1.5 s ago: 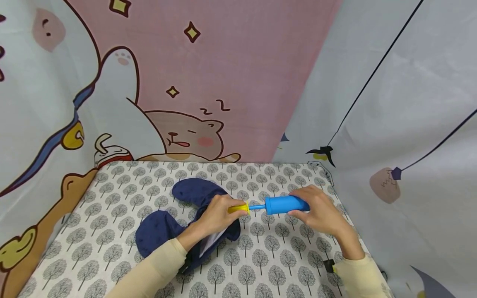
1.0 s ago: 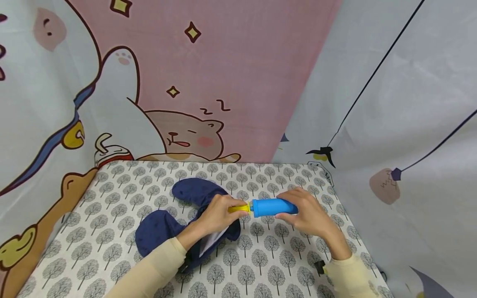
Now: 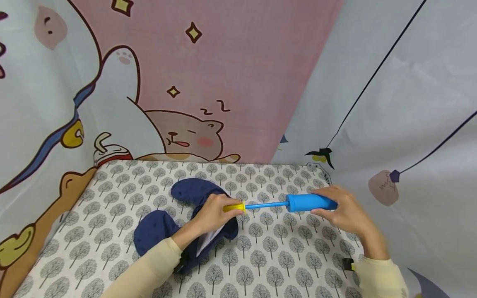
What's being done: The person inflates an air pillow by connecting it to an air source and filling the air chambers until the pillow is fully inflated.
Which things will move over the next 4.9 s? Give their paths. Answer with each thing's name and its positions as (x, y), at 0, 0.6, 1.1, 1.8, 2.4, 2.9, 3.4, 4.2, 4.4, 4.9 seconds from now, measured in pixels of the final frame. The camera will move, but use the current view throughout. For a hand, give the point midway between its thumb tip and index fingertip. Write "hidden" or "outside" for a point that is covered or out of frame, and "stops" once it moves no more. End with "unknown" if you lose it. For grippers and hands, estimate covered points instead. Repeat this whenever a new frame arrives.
blue hand pump with yellow nozzle: (295, 203) (277, 205) (263, 208) (281, 205) (295, 205) (280, 206) (266, 208) (291, 206) (298, 203) (287, 204)
right hand: (316, 203) (294, 206) (278, 208) (301, 207) (318, 206) (299, 206) (282, 208) (312, 206) (320, 204) (309, 204)

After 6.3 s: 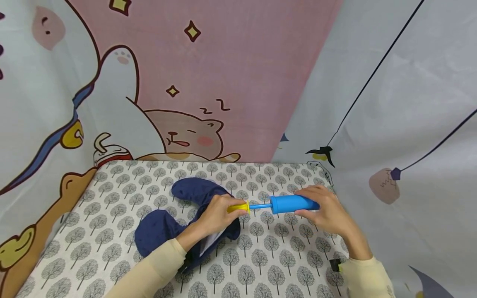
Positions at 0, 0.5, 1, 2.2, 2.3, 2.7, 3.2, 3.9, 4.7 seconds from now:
blue hand pump with yellow nozzle: (281, 204) (296, 201) (285, 202) (278, 203) (283, 203) (298, 200) (290, 203) (267, 206) (286, 202)
right hand: (301, 205) (318, 201) (305, 203) (297, 204) (302, 203) (320, 200) (311, 203) (283, 206) (307, 202)

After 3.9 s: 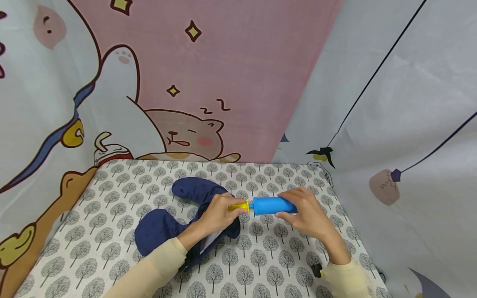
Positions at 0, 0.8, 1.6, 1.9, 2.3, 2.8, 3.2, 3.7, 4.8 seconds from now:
blue hand pump with yellow nozzle: (266, 206) (286, 203) (290, 201) (277, 201) (266, 202) (272, 203) (291, 201) (297, 202) (264, 207)
right hand: (282, 206) (306, 203) (311, 200) (295, 201) (282, 203) (290, 203) (312, 202) (320, 202) (280, 207)

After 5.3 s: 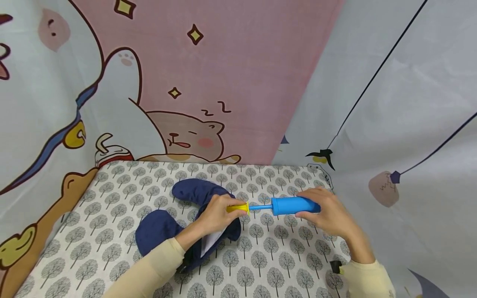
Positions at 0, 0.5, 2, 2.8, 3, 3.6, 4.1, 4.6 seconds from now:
blue hand pump with yellow nozzle: (282, 206) (300, 204) (266, 208) (297, 202) (299, 200) (278, 203) (264, 206) (275, 207)
right hand: (302, 206) (324, 203) (282, 208) (320, 202) (321, 200) (297, 202) (280, 205) (293, 207)

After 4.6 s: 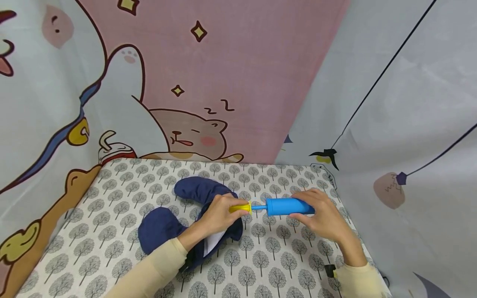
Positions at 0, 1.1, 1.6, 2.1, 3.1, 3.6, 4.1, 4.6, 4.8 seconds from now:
blue hand pump with yellow nozzle: (278, 207) (292, 205) (273, 205) (270, 206) (302, 203) (289, 202) (272, 205) (273, 206) (281, 206)
right hand: (296, 207) (313, 206) (291, 205) (287, 207) (327, 203) (311, 202) (290, 206) (290, 207) (301, 207)

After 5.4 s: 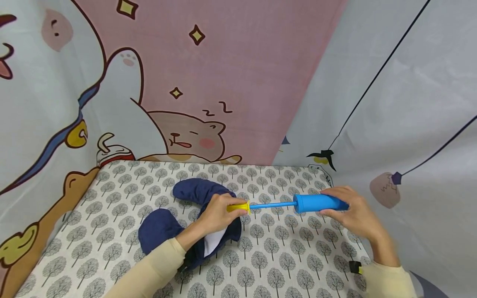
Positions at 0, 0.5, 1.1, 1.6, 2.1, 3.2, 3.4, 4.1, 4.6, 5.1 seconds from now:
blue hand pump with yellow nozzle: (301, 204) (288, 205) (268, 207) (269, 207) (289, 207) (280, 206) (274, 206) (272, 207) (293, 204) (300, 202)
right hand: (324, 204) (310, 205) (284, 207) (286, 207) (311, 206) (300, 206) (292, 206) (289, 207) (315, 203) (324, 202)

